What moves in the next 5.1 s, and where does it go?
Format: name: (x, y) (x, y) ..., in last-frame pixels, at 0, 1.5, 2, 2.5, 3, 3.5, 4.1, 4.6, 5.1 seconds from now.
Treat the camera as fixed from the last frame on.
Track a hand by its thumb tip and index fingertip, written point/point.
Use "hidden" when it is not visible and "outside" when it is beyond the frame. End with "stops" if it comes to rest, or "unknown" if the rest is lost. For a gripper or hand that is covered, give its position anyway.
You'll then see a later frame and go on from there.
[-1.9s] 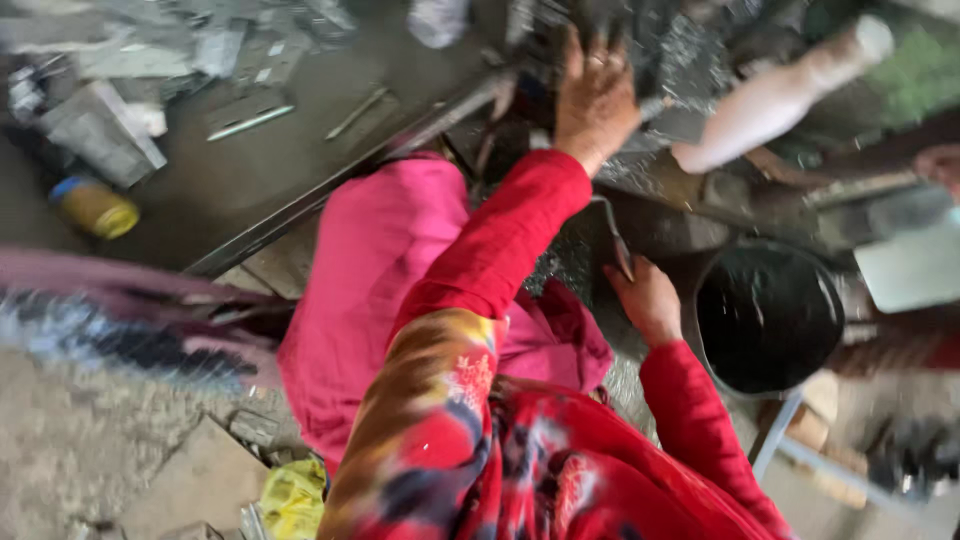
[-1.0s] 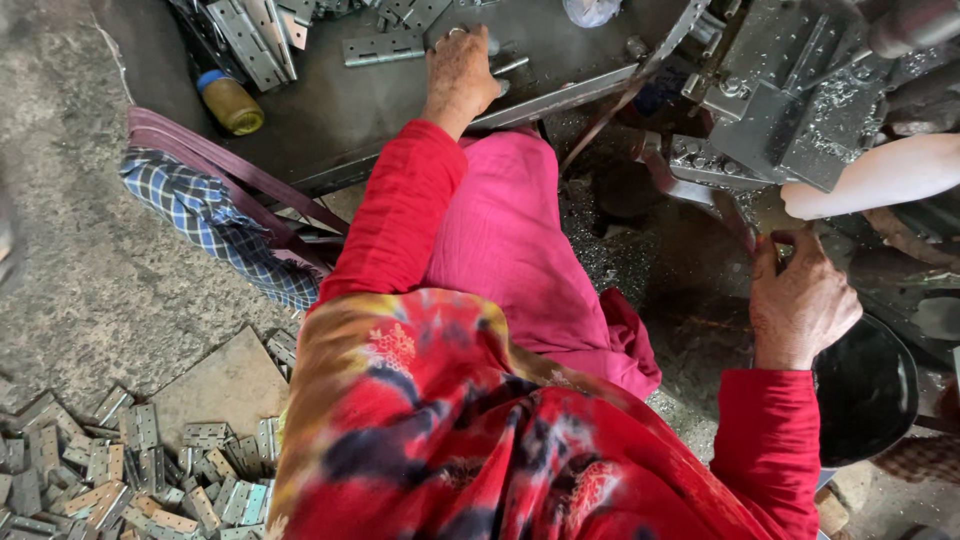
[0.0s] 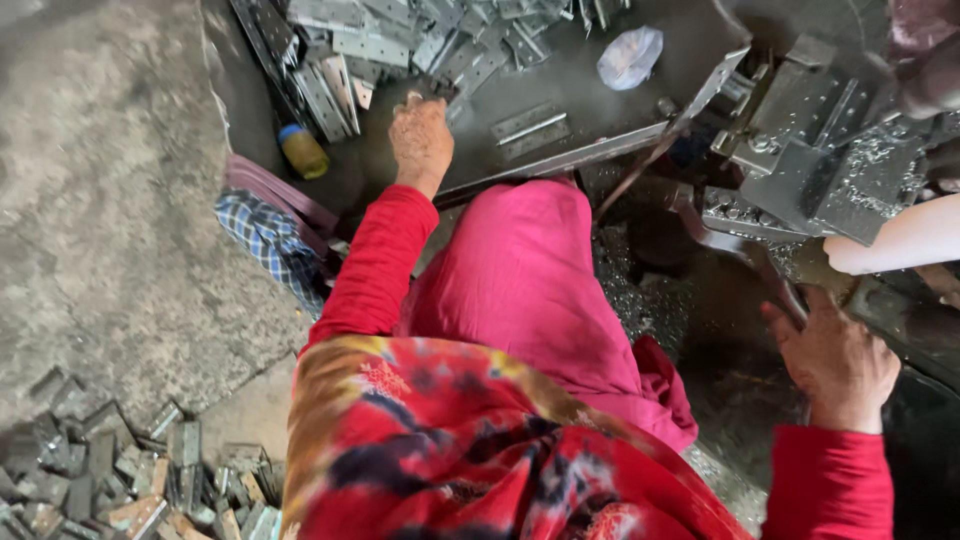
bent metal lever handle: (770, 278) (813, 357) (792, 302) (748, 309) (750, 310) (743, 317) (724, 333) (721, 331) (821, 317)
steel butt hinge: (427, 99) (827, 289) (791, 196) hidden hidden hidden hidden hidden (809, 233)
left hand: (433, 119)/(437, 110) (791, 278)/(785, 257) (768, 259)/(767, 213) (806, 202)/(803, 153) (788, 204)/(786, 177) (824, 215)/(795, 153) (834, 219)/(806, 151) (839, 213)/(806, 144) (750, 258)/(768, 238)
right hand: (773, 304)/(810, 294) (843, 317)/(891, 290) (784, 310)/(810, 310) (730, 339)/(754, 344) (730, 341)/(755, 349) (729, 341)/(755, 352) (710, 351)/(730, 363) (707, 353)/(731, 368) (838, 305)/(884, 297)

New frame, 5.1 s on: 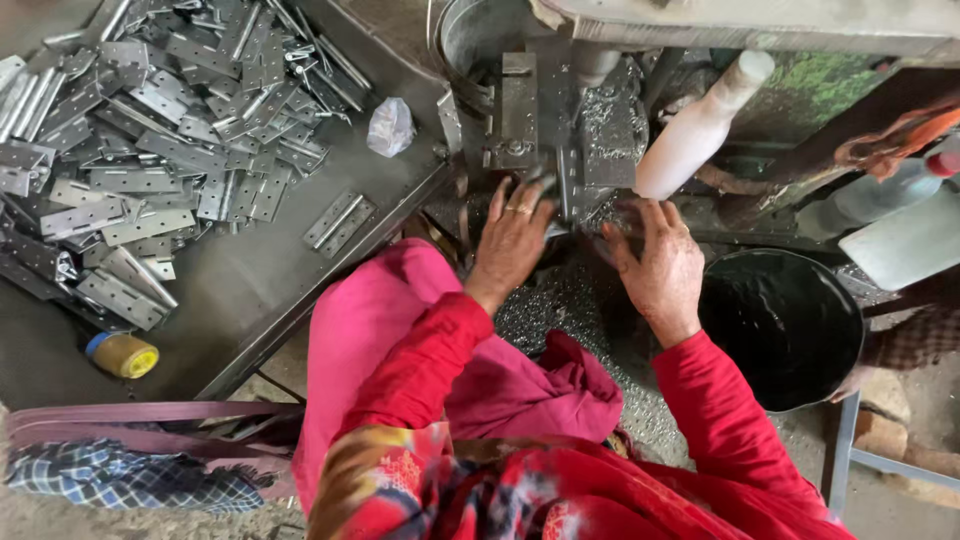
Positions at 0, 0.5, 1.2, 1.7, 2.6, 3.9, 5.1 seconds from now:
bent metal lever handle: (600, 243) (598, 248) (573, 246) (584, 259) (586, 269) (592, 280) (566, 227)
steel butt hinge: (561, 183) (563, 127) (542, 130) (539, 134) (541, 119) (551, 90) hidden
left hand: (549, 218)/(548, 197) (576, 149)/(565, 139) (560, 164)/(538, 130) (551, 173)/(539, 148) (557, 163)/(540, 143) (595, 149)/(547, 116) (350, 225)/(315, 184)
right hand: (610, 225)/(637, 202) (608, 225)/(622, 220) (590, 261)/(614, 256) (588, 291)/(615, 284) (583, 290)/(611, 283) (590, 304)/(616, 300) (623, 210)/(623, 199)

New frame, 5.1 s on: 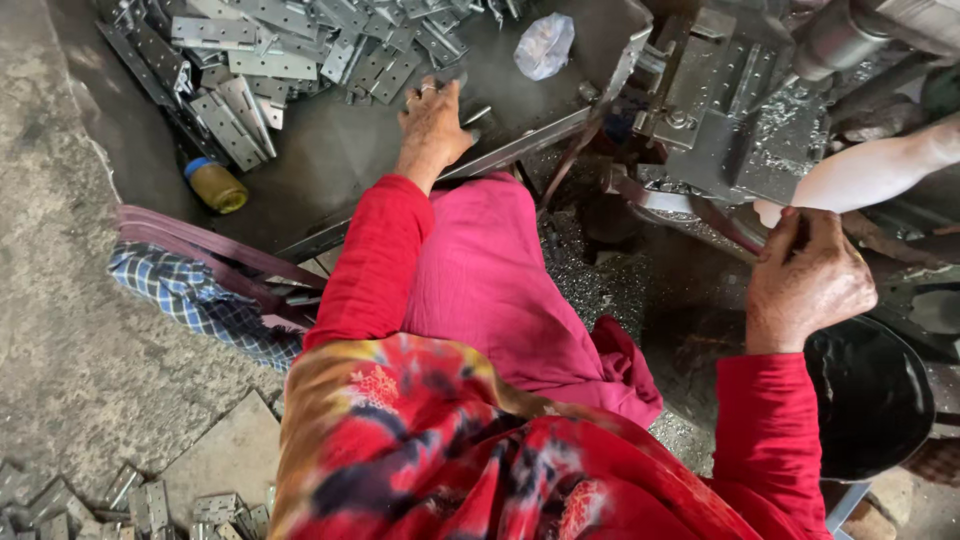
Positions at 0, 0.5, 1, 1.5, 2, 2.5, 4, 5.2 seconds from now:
bent metal lever handle: (723, 225) (748, 222) (739, 247) (711, 256) (712, 257) (709, 267) (699, 281) (726, 252)
steel butt hinge: (471, 121) (530, 96) (721, 147) (720, 107) (721, 102) (720, 116) hidden (710, 133)
left hand: (474, 139)/(455, 83) (527, 112)/(522, 85) (716, 192)/(717, 151) (715, 149)/(708, 124) (719, 159)/(706, 139) (715, 154)/(721, 122) (758, 139)/(732, 93) (712, 174)/(714, 140)
right hand: (794, 229)/(799, 217) (801, 220)/(808, 223) (752, 258)/(771, 264) (703, 288)/(736, 295) (698, 288)/(730, 303) (696, 295)/(722, 310) (697, 293)/(724, 307) (737, 261)/(767, 260)

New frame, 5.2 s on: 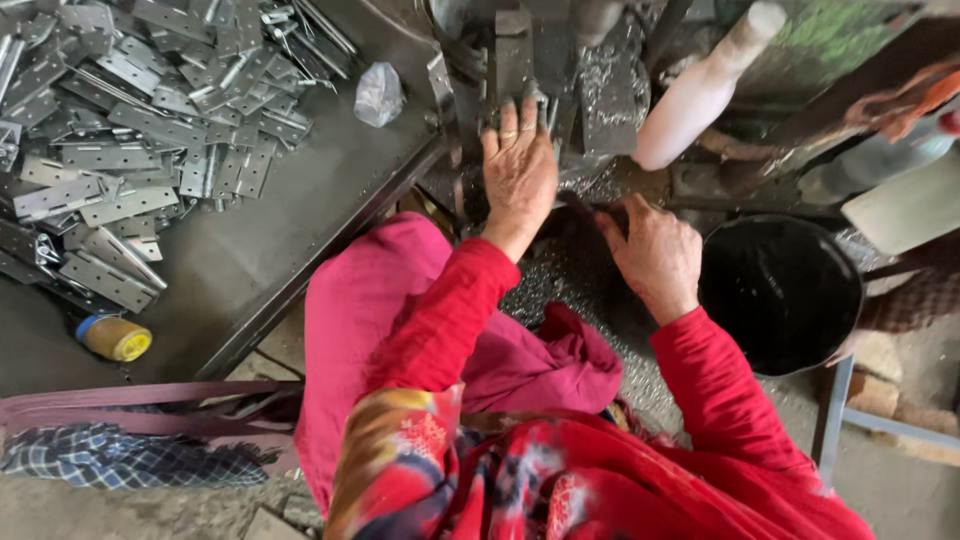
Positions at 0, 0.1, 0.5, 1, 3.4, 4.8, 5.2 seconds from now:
bent metal lever handle: (590, 214) (588, 211) (592, 225) (594, 226) (578, 186) (588, 226) (590, 261)
steel butt hinge: (537, 114) (553, 130) (546, 93) (546, 89) hidden hidden hidden
steel butt hinge: hidden hidden hidden hidden hidden (550, 127) (542, 105)
left hand: (556, 148)/(544, 118) (560, 165)/(540, 133) (563, 129)/(538, 111) (555, 135)/(545, 114) (252, 89)/(254, 82) (577, 168)/(552, 134) (564, 148)/(549, 121)
right hand: (600, 219)/(627, 208) (596, 221)/(622, 211) (595, 248)/(623, 243) (592, 256)/(622, 251) (606, 156)/(630, 154) (586, 253)/(619, 218) (586, 284)/(611, 273)

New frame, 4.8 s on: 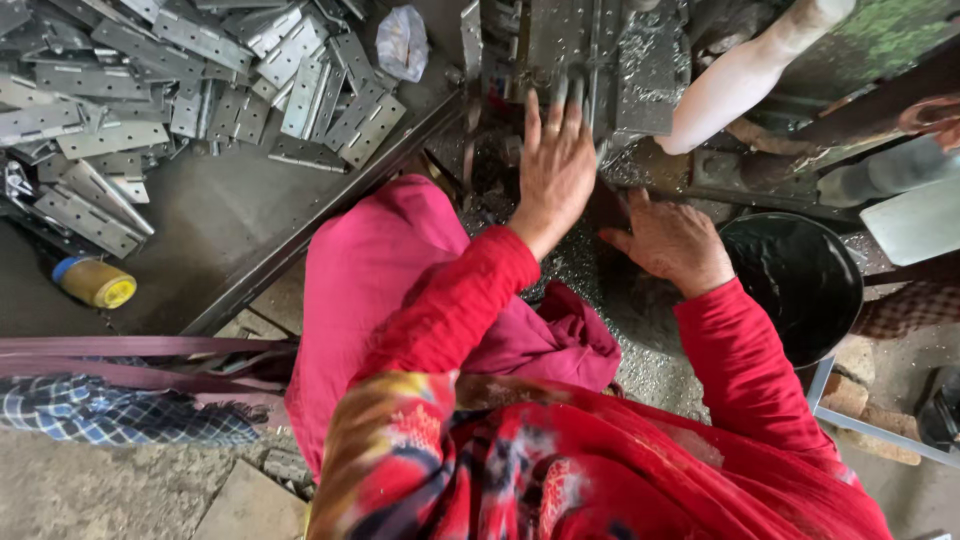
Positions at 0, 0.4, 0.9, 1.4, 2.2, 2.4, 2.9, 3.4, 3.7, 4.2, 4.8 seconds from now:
bent metal lever handle: (607, 202) (601, 239) (605, 233) (608, 230) (629, 206) (624, 200) (621, 194) (615, 190) (604, 232) (609, 243) (611, 227)
steel butt hinge: (579, 93) (573, 69) (582, 62) (582, 49) (595, 78) (591, 132) (590, 107) (584, 75) (578, 62) (588, 71) (582, 56)
left hand: (602, 140)/(580, 101) (591, 117)/(577, 86) (595, 112)/(583, 81) (626, 98)/(580, 55) (577, 146)/(584, 104) (565, 158)/(576, 150) (583, 136)/(582, 93) (607, 115)/(575, 100) (595, 108)/(577, 77) (594, 124)/(579, 110) (594, 101)/(580, 70)
right hand: (603, 230)/(640, 196) (595, 262)/(620, 253) (597, 258)/(623, 254) (596, 255)/(621, 251) (651, 190)/(685, 173) (644, 180)/(672, 151) (643, 181)/(664, 173) (632, 193)/(657, 186) (601, 252)/(631, 253) (604, 260)/(631, 258) (605, 245)/(633, 245)

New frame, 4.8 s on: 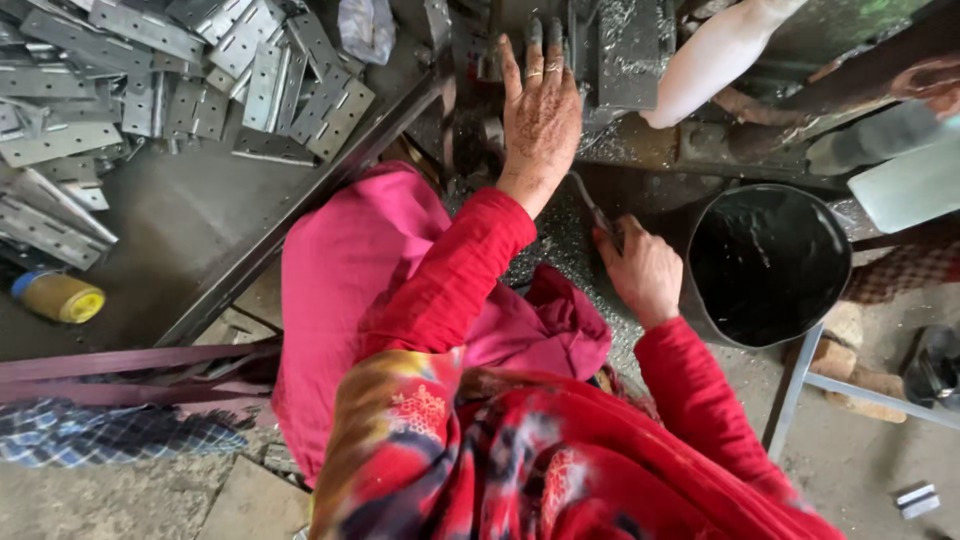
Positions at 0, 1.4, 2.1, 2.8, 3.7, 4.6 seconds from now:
bent metal lever handle: (597, 214) (595, 229) (594, 219) (584, 212) (602, 171) (600, 181)
steel butt hinge: (561, 36) (564, 42) (535, 60) (504, 78) hidden hidden
steel butt hinge: (331, 114) (331, 114) (331, 114) (331, 114) (350, 105) (562, 52)
left hand: (575, 83)/(560, 51) (579, 96)/(562, 59) (609, 82)/(560, 49) (507, 89)/(492, 64) (349, 107)/(329, 93) (587, 110)/(557, 70)
right hand: (591, 233)/(620, 232) (592, 247)/(617, 244) (586, 249)/(615, 246) (583, 246)/(612, 225) (621, 187)/(648, 180) (595, 216)/(627, 186)

